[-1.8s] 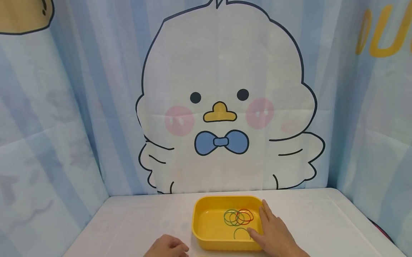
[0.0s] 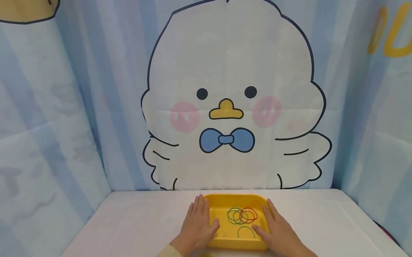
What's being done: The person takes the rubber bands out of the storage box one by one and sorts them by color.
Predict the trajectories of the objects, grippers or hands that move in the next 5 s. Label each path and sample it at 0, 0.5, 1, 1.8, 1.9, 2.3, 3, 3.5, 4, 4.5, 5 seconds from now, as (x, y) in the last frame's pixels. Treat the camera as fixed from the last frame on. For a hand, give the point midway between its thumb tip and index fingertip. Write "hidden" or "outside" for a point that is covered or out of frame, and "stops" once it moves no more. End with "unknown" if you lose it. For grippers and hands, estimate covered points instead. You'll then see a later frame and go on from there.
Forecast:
right hand: (257, 214) (258, 211) (259, 204) (248, 201) (247, 202) (245, 206) (246, 209) (246, 214) (247, 215) (245, 213) (243, 213)

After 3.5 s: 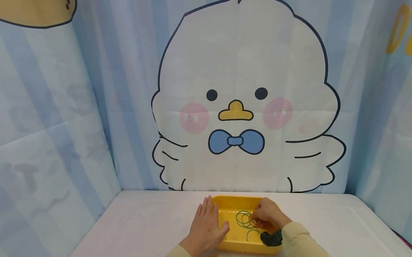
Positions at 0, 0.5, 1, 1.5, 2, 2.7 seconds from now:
green rubber band: (249, 221) (249, 221) (249, 222) (250, 221) (252, 218) (257, 212)
right hand: (255, 217) (256, 218) (254, 216) (252, 216) (252, 209) (257, 203)

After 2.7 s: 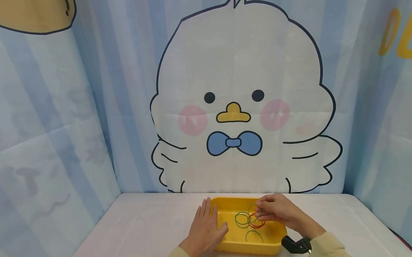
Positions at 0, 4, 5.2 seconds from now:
right hand: (256, 203) (273, 253) (264, 219)

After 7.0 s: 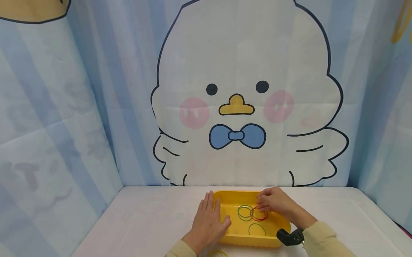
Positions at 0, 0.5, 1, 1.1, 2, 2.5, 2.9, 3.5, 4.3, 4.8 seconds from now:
green rubber band: (245, 214) (245, 214) (245, 214) (245, 214) (245, 214) (244, 216) (246, 217) (251, 218) (252, 210) (256, 208)
right hand: (259, 197) (257, 202) (254, 206) (254, 208) (253, 213) (253, 214) (252, 212) (251, 210) (252, 205) (254, 205)

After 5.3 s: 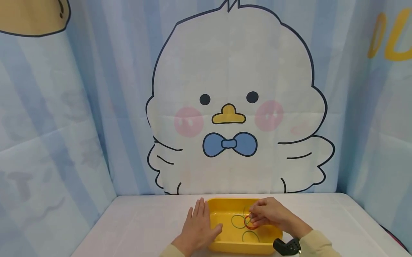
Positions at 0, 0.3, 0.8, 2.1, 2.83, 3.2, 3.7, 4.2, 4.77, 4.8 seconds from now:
green rubber band: (250, 213) (250, 214) (250, 214) (251, 246) hidden hidden hidden hidden hidden hidden
right hand: (249, 210) (249, 210) (248, 211) (253, 239) outside outside outside (271, 246) (260, 223) (259, 222)

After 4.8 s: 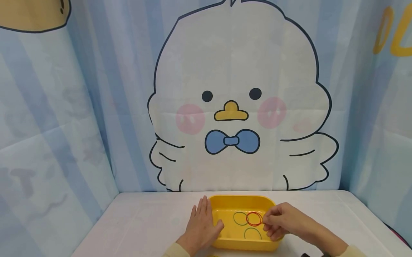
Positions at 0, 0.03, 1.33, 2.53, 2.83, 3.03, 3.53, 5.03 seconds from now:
right hand: (263, 221) (262, 220) (257, 224) (253, 227) (252, 225) (251, 226) (248, 228) (254, 217)

